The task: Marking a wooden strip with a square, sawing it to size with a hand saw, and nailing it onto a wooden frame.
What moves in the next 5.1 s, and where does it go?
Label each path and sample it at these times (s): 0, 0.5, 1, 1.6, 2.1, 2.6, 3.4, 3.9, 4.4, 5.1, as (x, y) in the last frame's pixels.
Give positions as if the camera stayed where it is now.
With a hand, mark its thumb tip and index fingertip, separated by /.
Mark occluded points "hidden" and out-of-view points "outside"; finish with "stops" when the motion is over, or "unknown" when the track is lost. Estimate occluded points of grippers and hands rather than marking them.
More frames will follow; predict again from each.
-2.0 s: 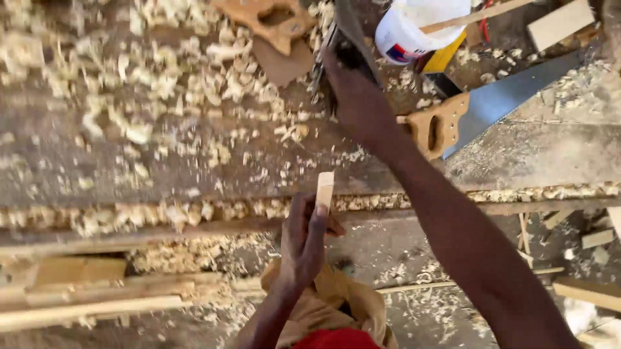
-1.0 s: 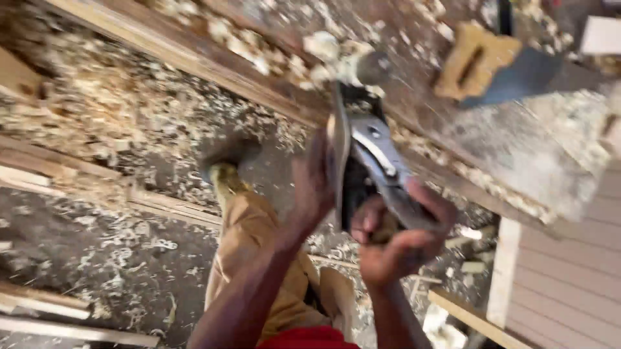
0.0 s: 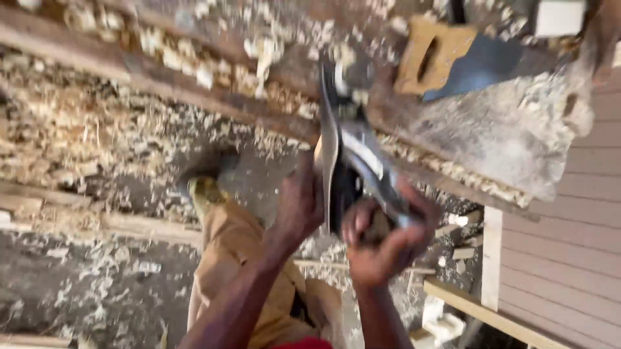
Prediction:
short pale wooden strip: (318, 155) (323, 141) (323, 153) (327, 155) (321, 158) (321, 155) (355, 46) (342, 42) (368, 42) (352, 55)
metal hand plane: (351, 150) (374, 135) (355, 135) (379, 146) (367, 119) (394, 120) outside stops
hand saw with light wooden handle: (474, 62) (474, 62) (474, 62) (474, 62) (474, 62) (474, 62) (474, 62) (474, 62) (474, 62) (554, 79)
left hand: (319, 175)/(317, 158) (323, 166)/(318, 150) (319, 172)/(318, 142) (326, 166)/(323, 143) (320, 174)/(311, 143) (327, 171)/(333, 160) outside/(380, 51) (360, 58)/(371, 35) (396, 46)/(413, 21) (398, 17)/(403, 12)
right hand: (411, 236)/(402, 192) (441, 226)/(431, 180) (416, 200)/(408, 177) (456, 226)/(438, 181) (452, 191)/(433, 149) (497, 179)/(468, 132) (366, 75)/(356, 45) (405, 63)/(425, 46) (427, 77)/(451, 61) (466, 80)/(493, 64)

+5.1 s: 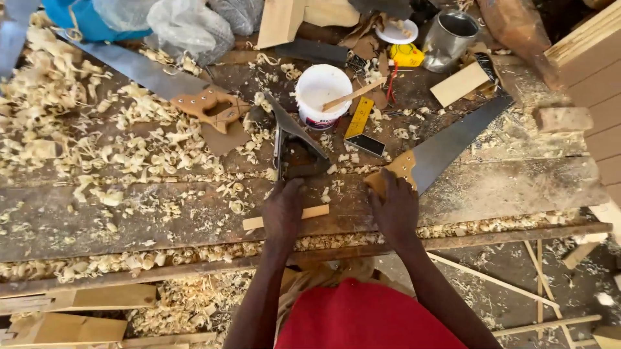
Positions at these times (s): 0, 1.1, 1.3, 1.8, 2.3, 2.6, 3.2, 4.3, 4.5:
short pale wooden strip: (286, 217) (315, 211) (316, 211) (318, 206) (323, 206) stops
hand saw with light wooden handle: (437, 155) (433, 161) (433, 161) (433, 161) (433, 161) (438, 157) (459, 142) (424, 115) (424, 115)
left hand: (303, 187)/(304, 183) (345, 208)/(336, 197) (347, 206)/(336, 194) (342, 203)/(335, 191) (346, 199)/(340, 194) (346, 198)/(340, 194) (342, 199)/(339, 194) (345, 196)/(341, 195) (359, 190)/(358, 186)
right hand: (370, 189)/(383, 170) (445, 116)/(441, 117) (501, 114)/(497, 111) (490, 96)/(487, 93) (489, 95)/(493, 102) (473, 114)/(474, 111) (441, 155)/(444, 137) (497, 109)/(494, 115) (443, 139)/(441, 145)

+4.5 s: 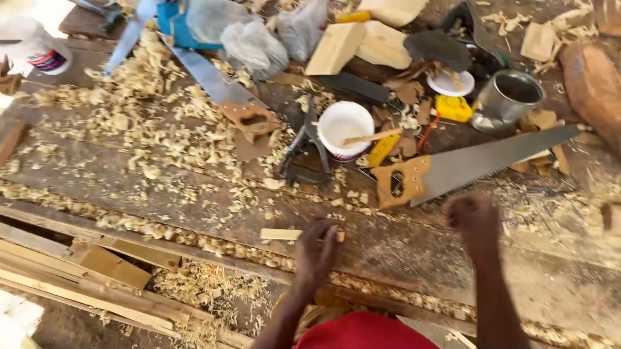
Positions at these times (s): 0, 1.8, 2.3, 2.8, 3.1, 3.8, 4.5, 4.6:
green and black claw hammer: (509, 56) (509, 56) (539, 135) (569, 214) (532, 285) (345, 296) (322, 275) (324, 276)
right hand: (454, 204)/(450, 210) (591, 76)/(584, 80) (509, 72)/(511, 63) (567, 210)/(567, 210) (509, 275)/(514, 272) (334, 313)/(360, 282) (325, 308)/(331, 270) (329, 311)/(334, 275)

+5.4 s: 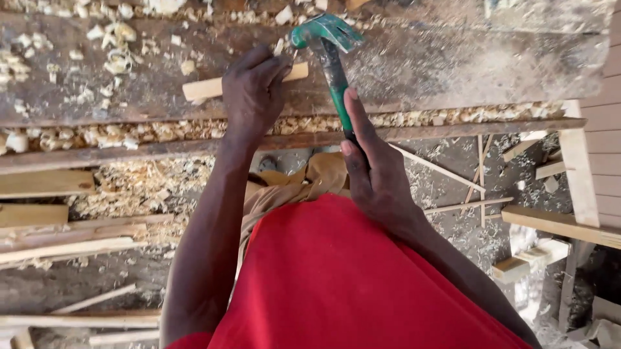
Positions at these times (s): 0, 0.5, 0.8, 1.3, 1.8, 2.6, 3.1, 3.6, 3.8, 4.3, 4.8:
short pale wooden strip: (245, 81) (247, 79) (248, 79) (248, 77) (246, 81) (246, 81) (246, 81) (246, 81) (246, 81) (246, 81) (316, 77)
green and black claw hammer: (341, 97) (331, 101) (333, 95) (338, 103) (356, 107) (310, 125) (248, 83) (329, 66) (314, 75) (364, 94) (333, 125)
small metal nail: (294, 57) hidden hidden hidden hidden hidden hidden hidden hidden hidden (332, 90)
left hand: (282, 61)/(289, 67) (288, 72)/(290, 71) (288, 73)/(290, 66) (285, 74)/(290, 70) (339, 131)/(348, 110) (300, 169)/(305, 163) (218, 155)/(232, 155) (207, 131)/(222, 136) (209, 127)/(202, 113) (213, 93)/(225, 98) (262, 71)/(272, 70)
right hand: (347, 145)/(352, 98) (340, 141)/(342, 95) (342, 134)/(343, 89) (340, 145)/(350, 102) (339, 143)/(344, 138) (308, 153)/(311, 155) (264, 112)/(260, 79) (328, 97)/(336, 82) (317, 93)/(328, 69) (356, 133)/(355, 126) (351, 161)/(342, 118)

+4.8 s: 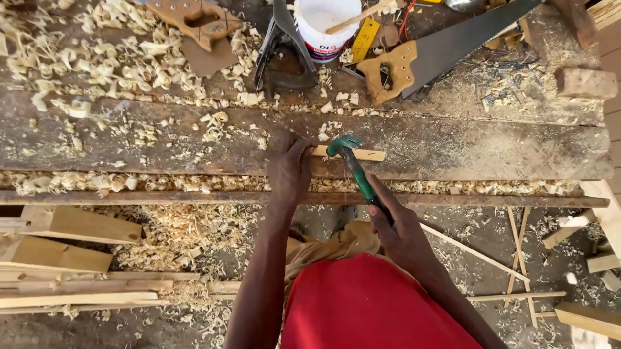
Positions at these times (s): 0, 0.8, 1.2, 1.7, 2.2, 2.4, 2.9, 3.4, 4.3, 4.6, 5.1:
short pale wooden strip: (347, 153) (349, 155) (346, 155) (350, 155) (347, 149) (340, 147) (337, 148) (341, 146) (326, 142) (324, 102) (355, 69)
green and black claw hammer: (361, 179) (343, 173) (351, 171) (342, 170) (338, 165) (354, 172) (379, 164) (398, 166) (353, 185) (362, 170) (380, 143)
left hand: (310, 145)/(317, 144) (317, 147)/(321, 148) (313, 151)/(317, 149) (313, 149)/(319, 149) (322, 154)/(313, 149) (322, 153)/(316, 144) (319, 161)/(307, 136) (319, 158)/(309, 148) (317, 129)/(330, 126) (340, 97)/(345, 111) (373, 66)/(368, 98)
right hand: (375, 209)/(368, 178) (358, 203)/(350, 169) (362, 205)/(357, 171) (356, 200)/(350, 166) (356, 203)/(349, 169) (364, 210)/(361, 175) (384, 193)/(383, 158) (397, 197)/(400, 164) (381, 225)/(365, 186) (380, 205)/(370, 169) (380, 174)/(381, 136)

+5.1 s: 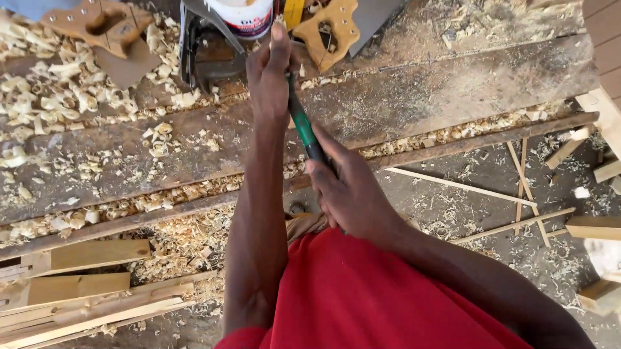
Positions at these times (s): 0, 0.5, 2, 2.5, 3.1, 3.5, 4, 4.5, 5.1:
short pale wooden strip: (281, 39) (307, 34) hidden (264, 98) (252, 71) (230, 80) (218, 89) (223, 94) (219, 96)
green and black claw hammer: (303, 126) (317, 131) (294, 125) (288, 141) (288, 123) (281, 121) (281, 118) (285, 109) (283, 121)
left hand: (277, 37)/(292, 72) (310, 30)/(309, 70) (278, 52)/(292, 67) (232, 43)/(265, 66) (277, 77)/(269, 84) (259, 79)/(256, 93) (248, 92)/(239, 95) (245, 89)/(253, 103) (246, 94)/(247, 96)
right hand: (306, 162)/(307, 116) (319, 169)/(324, 123) (282, 137)/(283, 152) (307, 179)/(305, 171) (312, 166)/(311, 164) (303, 154)/(320, 149) (332, 148)/(316, 106) (332, 127)/(319, 89) (317, 146)/(324, 117)

